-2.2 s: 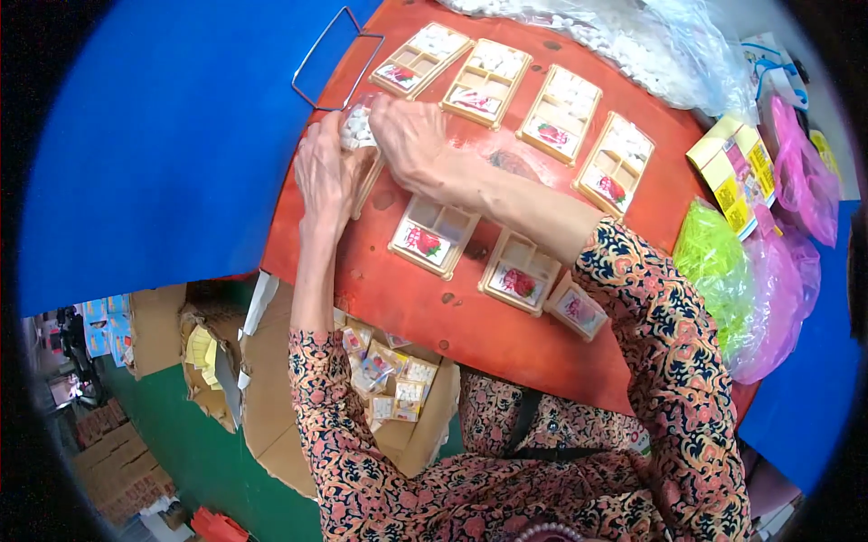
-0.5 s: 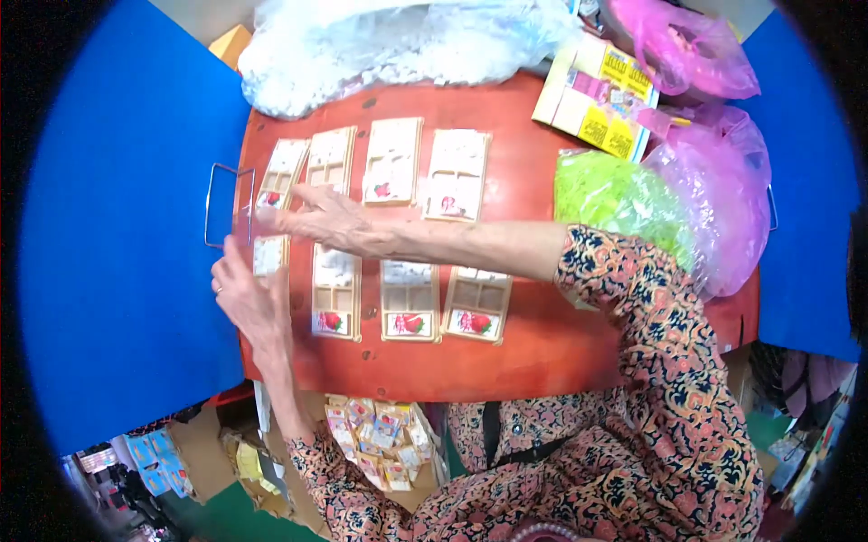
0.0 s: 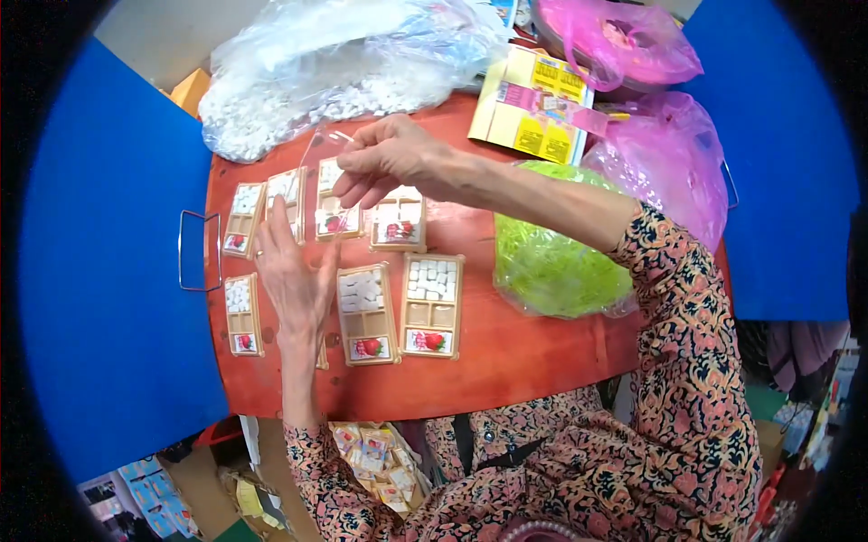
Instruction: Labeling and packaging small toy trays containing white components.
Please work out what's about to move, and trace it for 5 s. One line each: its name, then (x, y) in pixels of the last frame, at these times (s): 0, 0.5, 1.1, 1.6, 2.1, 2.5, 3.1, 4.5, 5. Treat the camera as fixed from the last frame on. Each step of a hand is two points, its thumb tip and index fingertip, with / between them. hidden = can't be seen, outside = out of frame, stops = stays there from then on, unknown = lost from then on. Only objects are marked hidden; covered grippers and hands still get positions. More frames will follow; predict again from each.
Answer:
clear plastic lid: (327, 153) (461, 152) (488, 138) (473, 147) (458, 157) (446, 166) stops
stack of yellow sticker sheets: (533, 106) (533, 106) (521, 108) (582, 124) (593, 94) (592, 104) (505, 230) (514, 256) (490, 258)
pink label sticker: (551, 108) (551, 108) (532, 109) (590, 115) (608, 82) (594, 118) (541, 232) (527, 255) (498, 254)
left hand: (332, 241)/(279, 195) (441, 178)/(406, 124) (474, 158)/(424, 120) (452, 166)/(416, 142) (434, 310)/(409, 259) (482, 306)/(464, 252) (390, 226)/(422, 200) (482, 210)/(465, 203) (472, 218)/(460, 213)
right hand: (340, 160)/(344, 171) (528, 115)/(523, 112) (561, 111)/(580, 120) (626, 111)/(617, 109) (632, 87)/(629, 78) (648, 63)/(643, 59) (578, 170)/(559, 162) (523, 190)/(519, 183) (494, 201)/(487, 189)

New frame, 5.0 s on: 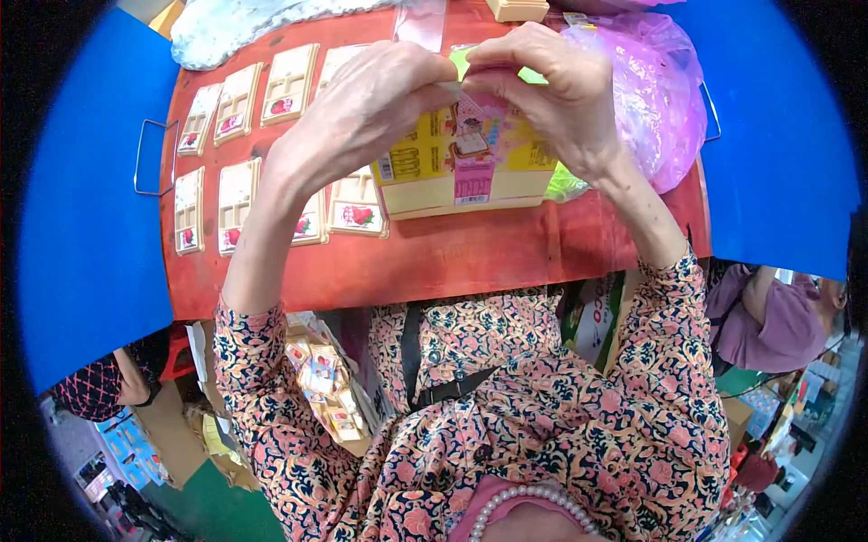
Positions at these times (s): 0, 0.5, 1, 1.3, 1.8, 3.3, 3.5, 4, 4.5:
stack of yellow sticker sheets: (464, 149) (446, 169) (438, 180) (437, 184) (463, 216) (445, 168) (443, 164) (434, 169) (452, 207)
pink label sticker: (475, 142) (461, 152) (458, 164) (468, 169) (480, 201) (443, 173) (456, 212) (418, 200) (448, 178)
left hand: (448, 95)/(435, 89) (433, 101)/(420, 106) (433, 120)/(428, 117) (438, 128)/(430, 117) (434, 141)/(437, 134) (402, 102)/(417, 135) (379, 88)/(396, 114) (378, 135)/(380, 103) (411, 179)/(426, 182)
right hand: (482, 77)/(476, 59) (498, 123)/(466, 98) (502, 150)/(473, 130) (519, 179)/(489, 158) (503, 138)/(488, 108) (447, 228)/(429, 228) (442, 295)/(432, 278) (430, 236)/(413, 241) (421, 128)/(410, 115)

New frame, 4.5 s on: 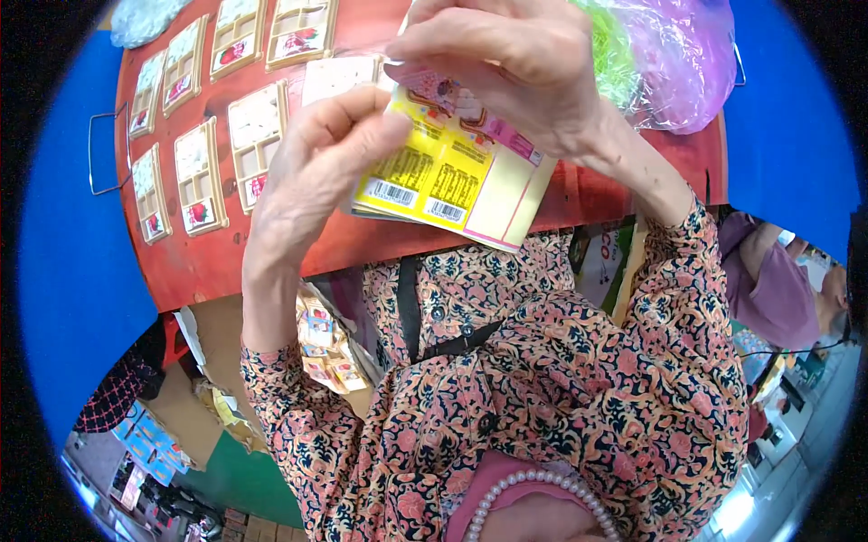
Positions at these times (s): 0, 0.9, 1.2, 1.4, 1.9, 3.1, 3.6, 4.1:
stack of yellow sticker sheets: (461, 142) (468, 121) (469, 122) (475, 107) (493, 90) (494, 86) (488, 74) (490, 75)
pink label sticker: (461, 106) (445, 111) (437, 114) (429, 138) (486, 112) (474, 99) stops
left hand: (408, 110)/(423, 115) (413, 107)/(424, 121) (403, 119)/(415, 132) (422, 77)/(428, 109) (419, 59)/(412, 86) (427, 41)/(423, 66) (424, 31)/(420, 52) (430, 29)/(420, 52)
right hand: (424, 47)/(412, 29) (494, 152)/(459, 121) (490, 168)/(457, 142) (473, 186)/(448, 162) (466, 214)/(425, 177) (497, 204)/(453, 159) (507, 201)/(461, 146) (523, 202)/(478, 144)

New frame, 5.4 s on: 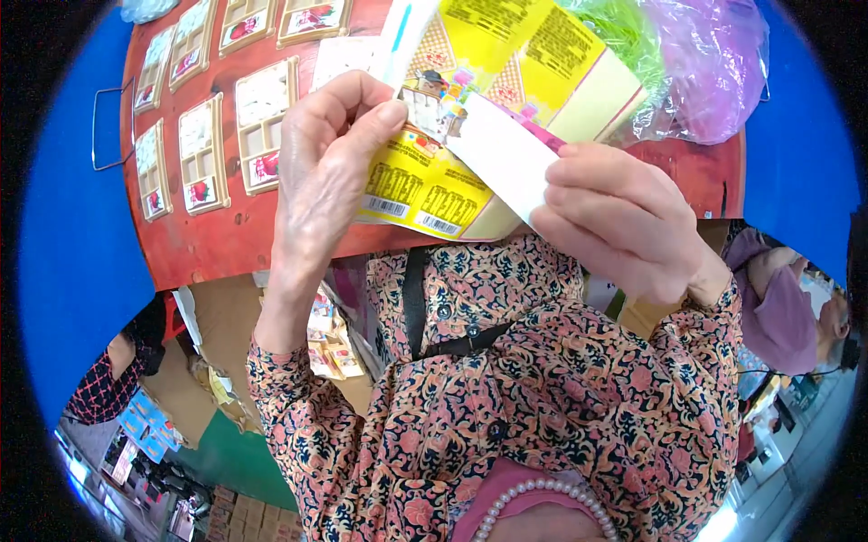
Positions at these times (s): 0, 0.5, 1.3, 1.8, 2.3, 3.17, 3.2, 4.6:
stack of yellow sticker sheets: (495, 108) (509, 129) (490, 106) (499, 108) (571, 132) (568, 62) (560, 68) (594, 135)
pink label sticker: (505, 152) (521, 159) (522, 154) (552, 179) (624, 209) hidden hidden (633, 190)
left hand: (404, 100)/(403, 116) (425, 98)/(422, 118) (401, 136)/(398, 94) (447, 185)/(437, 134) (530, 220)/(543, 169) (622, 199)/(593, 97) (612, 191)/(582, 95) (606, 146)/(602, 102)
right hand: (582, 245)/(549, 213) (567, 243)/(546, 209) (567, 143)/(608, 69) (567, 162)/(569, 94) (634, 172)/(634, 135) (649, 161)/(666, 141) (644, 166)/(661, 145) (638, 156)/(654, 123)

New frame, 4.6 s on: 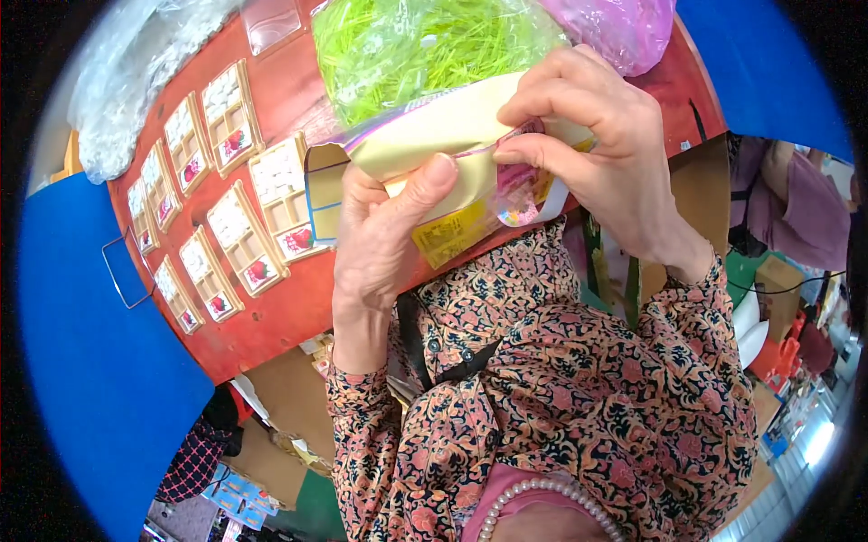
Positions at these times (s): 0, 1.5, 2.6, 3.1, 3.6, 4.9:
stack of yellow sticker sheets: (450, 163) (437, 160) (452, 159) (473, 155) (448, 132) (447, 123)
pink label sticker: (522, 190) (497, 176) (486, 170) (491, 167) (464, 148) (498, 168)
left hand: (452, 175)/(451, 122) (391, 115)/(406, 94) (377, 108)/(390, 90) (401, 90)/(408, 74) (423, 134)/(415, 107) (399, 102)/(387, 84)
right hand: (517, 150)/(509, 111) (510, 127)/(474, 111) (516, 209)/(515, 203) (525, 223)/(515, 204) (507, 184)/(473, 161) (516, 198)/(517, 171)

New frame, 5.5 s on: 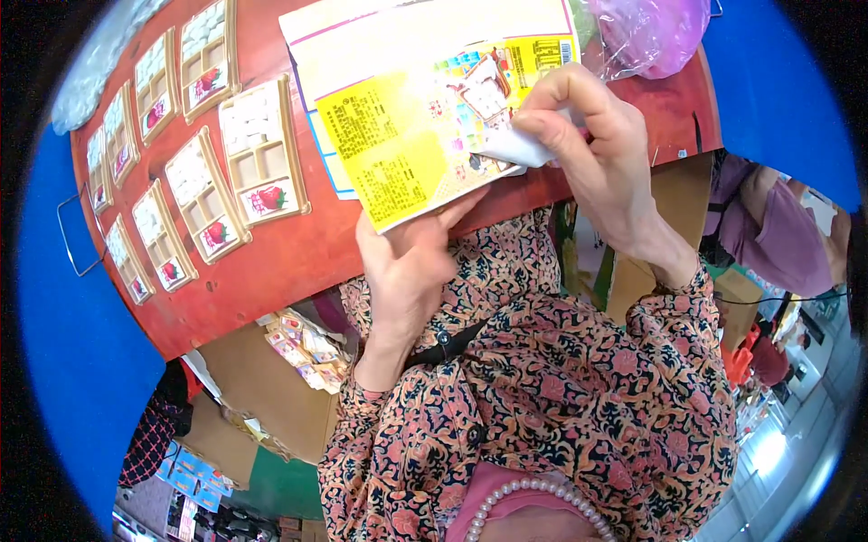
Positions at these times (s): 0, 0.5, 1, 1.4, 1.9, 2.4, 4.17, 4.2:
stack of yellow sticker sheets: (434, 102) (410, 118) (426, 106) (425, 113) (422, 118) (424, 118) stops
pink label sticker: (522, 144) (551, 100) (581, 55) (559, 11) (524, 9) (489, 10) (392, 54) (392, 62)
left hand: (429, 207)/(417, 140) (411, 185)/(413, 162) (413, 180)/(428, 160) (412, 192)/(426, 171) (416, 194)/(425, 175) (415, 191)/(422, 172) (418, 189)/(436, 180) (417, 188)/(436, 181)

